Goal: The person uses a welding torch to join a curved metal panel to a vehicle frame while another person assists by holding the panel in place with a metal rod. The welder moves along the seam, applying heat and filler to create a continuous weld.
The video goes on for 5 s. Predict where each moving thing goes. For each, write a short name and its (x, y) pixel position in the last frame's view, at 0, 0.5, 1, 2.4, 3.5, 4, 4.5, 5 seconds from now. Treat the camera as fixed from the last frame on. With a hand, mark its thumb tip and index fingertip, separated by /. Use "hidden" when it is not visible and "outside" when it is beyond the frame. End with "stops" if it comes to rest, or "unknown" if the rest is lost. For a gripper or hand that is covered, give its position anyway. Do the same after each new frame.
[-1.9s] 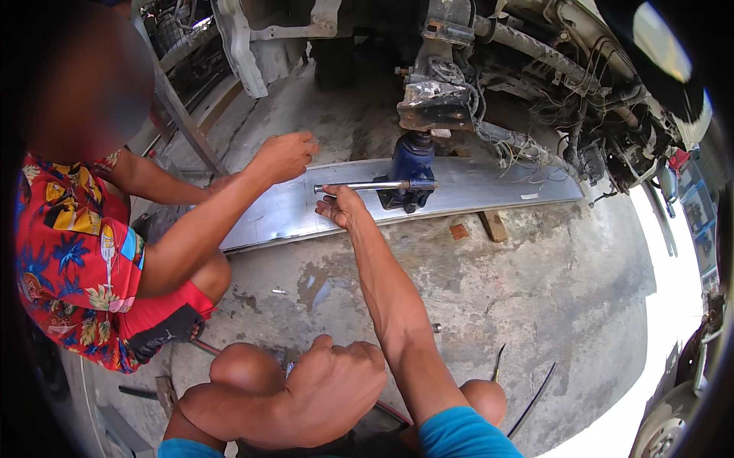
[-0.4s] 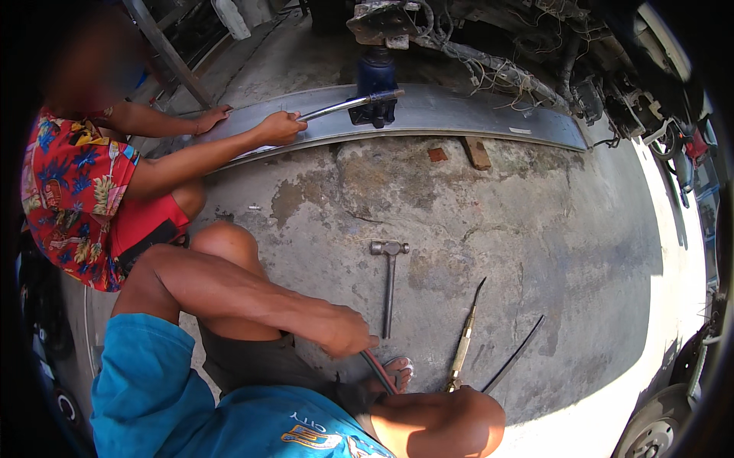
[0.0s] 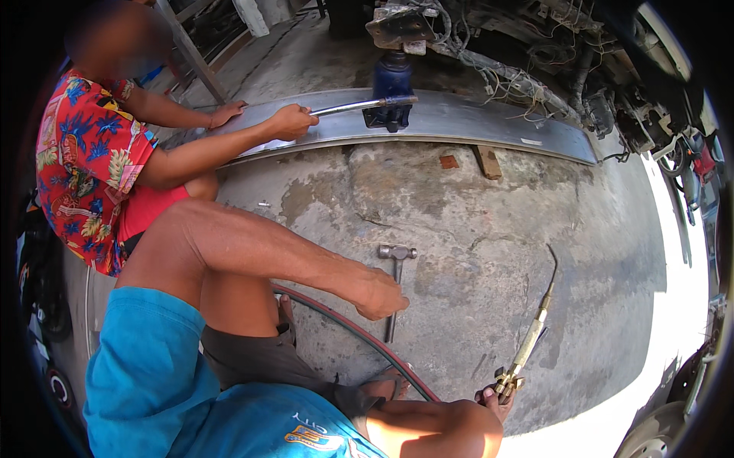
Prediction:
brass welding torch with hoses: (530, 340) (525, 320) (494, 325) (495, 312) (553, 316) (560, 289) (564, 261) (482, 240)
small dark lighter: hidden (451, 246) (464, 224) (467, 201) (459, 324) (381, 389) (329, 413) (267, 432)
left hand: (381, 312)/(388, 303) (444, 257)/(440, 248) (454, 231)/(455, 225) (475, 218)/(461, 209) (444, 338)/(439, 318) (372, 361)/(381, 342) (314, 383)/(296, 370) (305, 393)/(291, 375)
right hand: (420, 404)/(439, 367) (478, 354)/(490, 353) (453, 372)/(463, 368) (459, 362)/(467, 360) (515, 342)/(536, 343) (533, 317)/(553, 317) (580, 263)/(568, 275) (487, 244)/(483, 251)

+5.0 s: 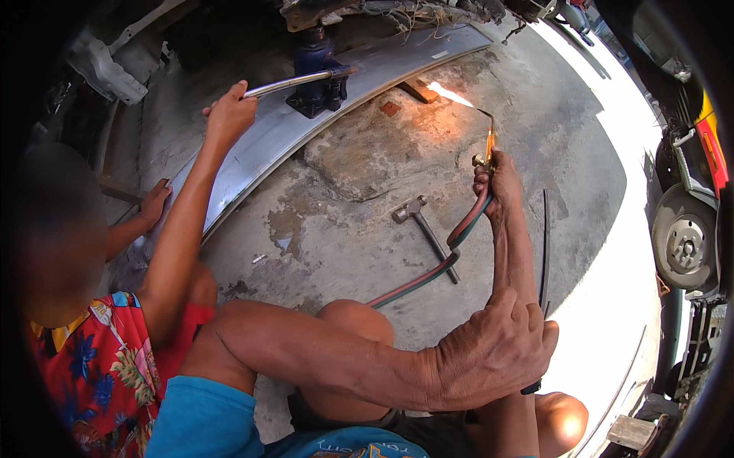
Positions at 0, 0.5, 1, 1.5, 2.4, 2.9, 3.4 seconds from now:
brass welding torch with hoses: (490, 147) (472, 149) (462, 159) (418, 163) (371, 160) (367, 159) (364, 163)
small dark lighter: (531, 386) (460, 306) (452, 242) (378, 155) (337, 173) (332, 176) (331, 179)
left hand: (517, 337)/(503, 336) (436, 285)/(432, 284) (448, 234)/(429, 234) (395, 171)/(344, 179) (347, 198)/(345, 198) (345, 199)/(344, 199) (343, 203)/(342, 203)
right hand: (495, 147)/(492, 155) (460, 157)/(455, 165) (445, 169)/(439, 174) (402, 181)/(394, 185) (359, 188)/(356, 190) stops

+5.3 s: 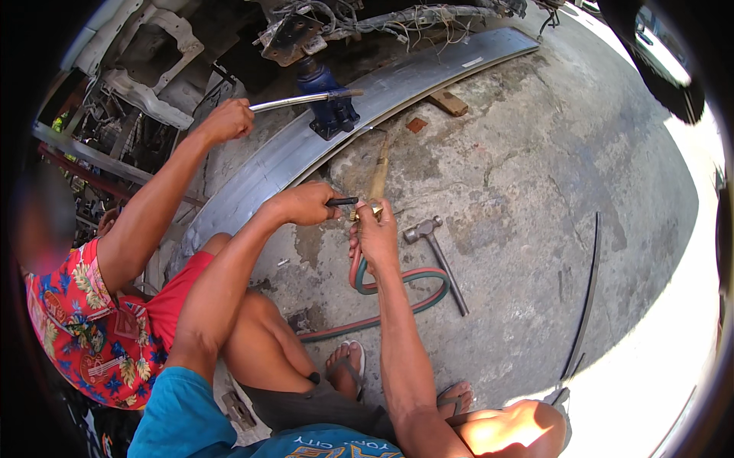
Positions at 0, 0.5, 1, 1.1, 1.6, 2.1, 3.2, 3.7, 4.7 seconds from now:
brass welding torch with hoses: (378, 181) (389, 178) (380, 179) (380, 181) (387, 174) (390, 172) (390, 187) stops
small dark lighter: (342, 202) (415, 274) (457, 376) (459, 379) (460, 386) (464, 387) (462, 396) (457, 399) (452, 398)
left hand: (337, 220)/(336, 210) (370, 256)/(392, 209) (435, 330)/(462, 298) (440, 333)/(464, 302) (450, 337)/(466, 311) (456, 339)/(464, 318) (457, 348)/(472, 320) (449, 354)/(479, 320) (448, 357)/(476, 321)
right hand: (359, 201)/(360, 204) (375, 198)/(376, 200) (374, 198)/(378, 205) (374, 200)/(377, 206) (382, 193)/(384, 199) (386, 189)/(388, 194) (401, 199)/(398, 206) stops

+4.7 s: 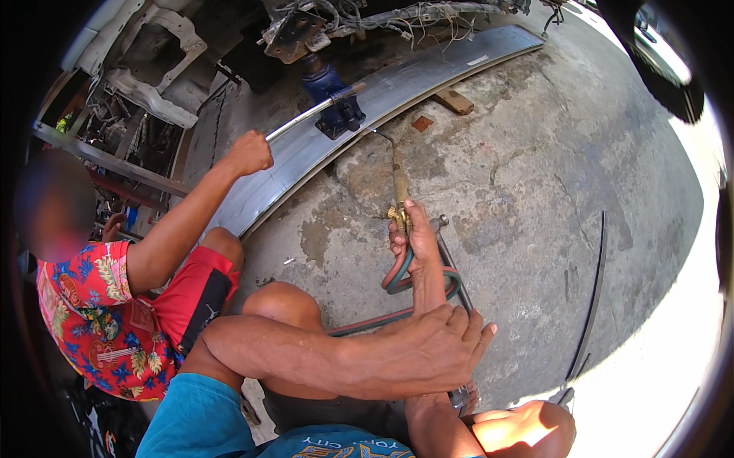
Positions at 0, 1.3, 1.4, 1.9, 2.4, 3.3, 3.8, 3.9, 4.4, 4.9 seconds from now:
brass welding torch with hoses: (400, 187) (395, 187) (392, 189) (385, 192) (398, 182) (402, 174) (396, 184) (394, 186) (390, 190) (401, 182)
left hand: (454, 357)/(482, 322) (454, 359)/(482, 323) (458, 359)/(483, 323) (470, 365)/(482, 325) (464, 353)/(477, 326) (459, 365)/(474, 322) (468, 366)/(483, 328) (469, 369)/(483, 329) (469, 357)/(488, 329) (464, 353)/(484, 330)

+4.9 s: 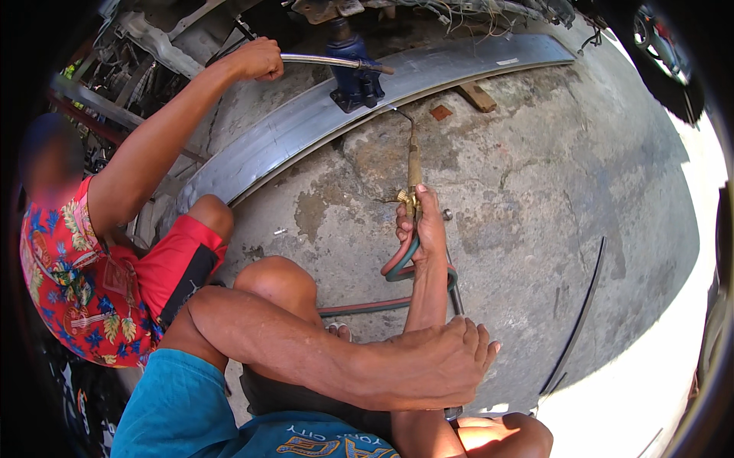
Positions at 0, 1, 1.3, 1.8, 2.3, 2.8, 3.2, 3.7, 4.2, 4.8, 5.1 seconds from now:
brass welding torch with hoses: (414, 169) (405, 157) (385, 166) (392, 161) (400, 156) (386, 166) (395, 160) (403, 154) (391, 165) (398, 162) (403, 154)
left hand: (457, 360)/(482, 340) (460, 360)/(488, 335) (453, 369)/(481, 336) (441, 368)/(480, 336) (437, 360)/(484, 336) (442, 367)/(485, 345) (447, 367)/(488, 344) (429, 358)/(473, 334) (456, 368)/(491, 334) (444, 366)/(471, 336) (450, 363)/(482, 334)
right hand: (421, 184)/(416, 191) (383, 183)/(387, 187) (363, 195)/(369, 199) (370, 189)/(377, 192) (378, 185)/(384, 186) (367, 198)/(374, 202) (374, 189)/(380, 193) (378, 180)/(384, 185) (366, 194)/(373, 196) (373, 189)/(378, 193) (380, 180)/(386, 183)

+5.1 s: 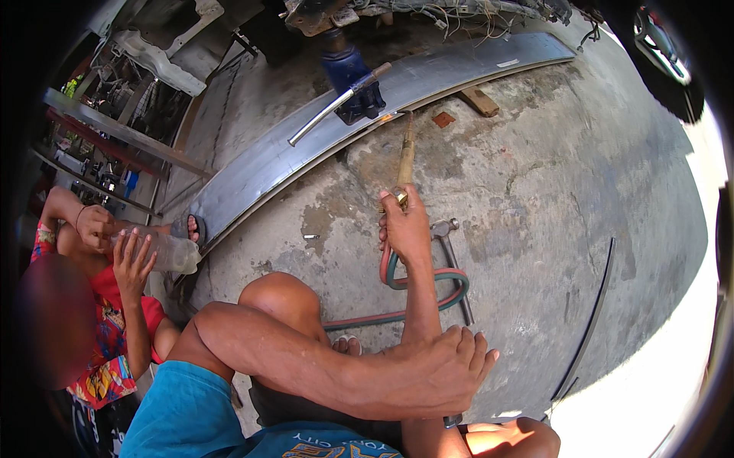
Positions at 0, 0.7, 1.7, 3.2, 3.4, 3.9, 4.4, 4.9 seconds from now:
brass welding torch with hoses: (406, 165) (390, 182) (384, 186) (396, 181) (391, 184) (397, 181) (394, 181) (387, 188)
left hand: (456, 376)/(488, 346) (462, 385)/(492, 352) (473, 380)/(500, 356) stops
right hand: (384, 193)/(390, 195) (370, 212)/(374, 214) (373, 212)/(374, 217) (385, 205)/(385, 211) (381, 207)/(381, 213) (389, 204)/(388, 209) (387, 205)/(386, 210) (381, 212)/(382, 217)

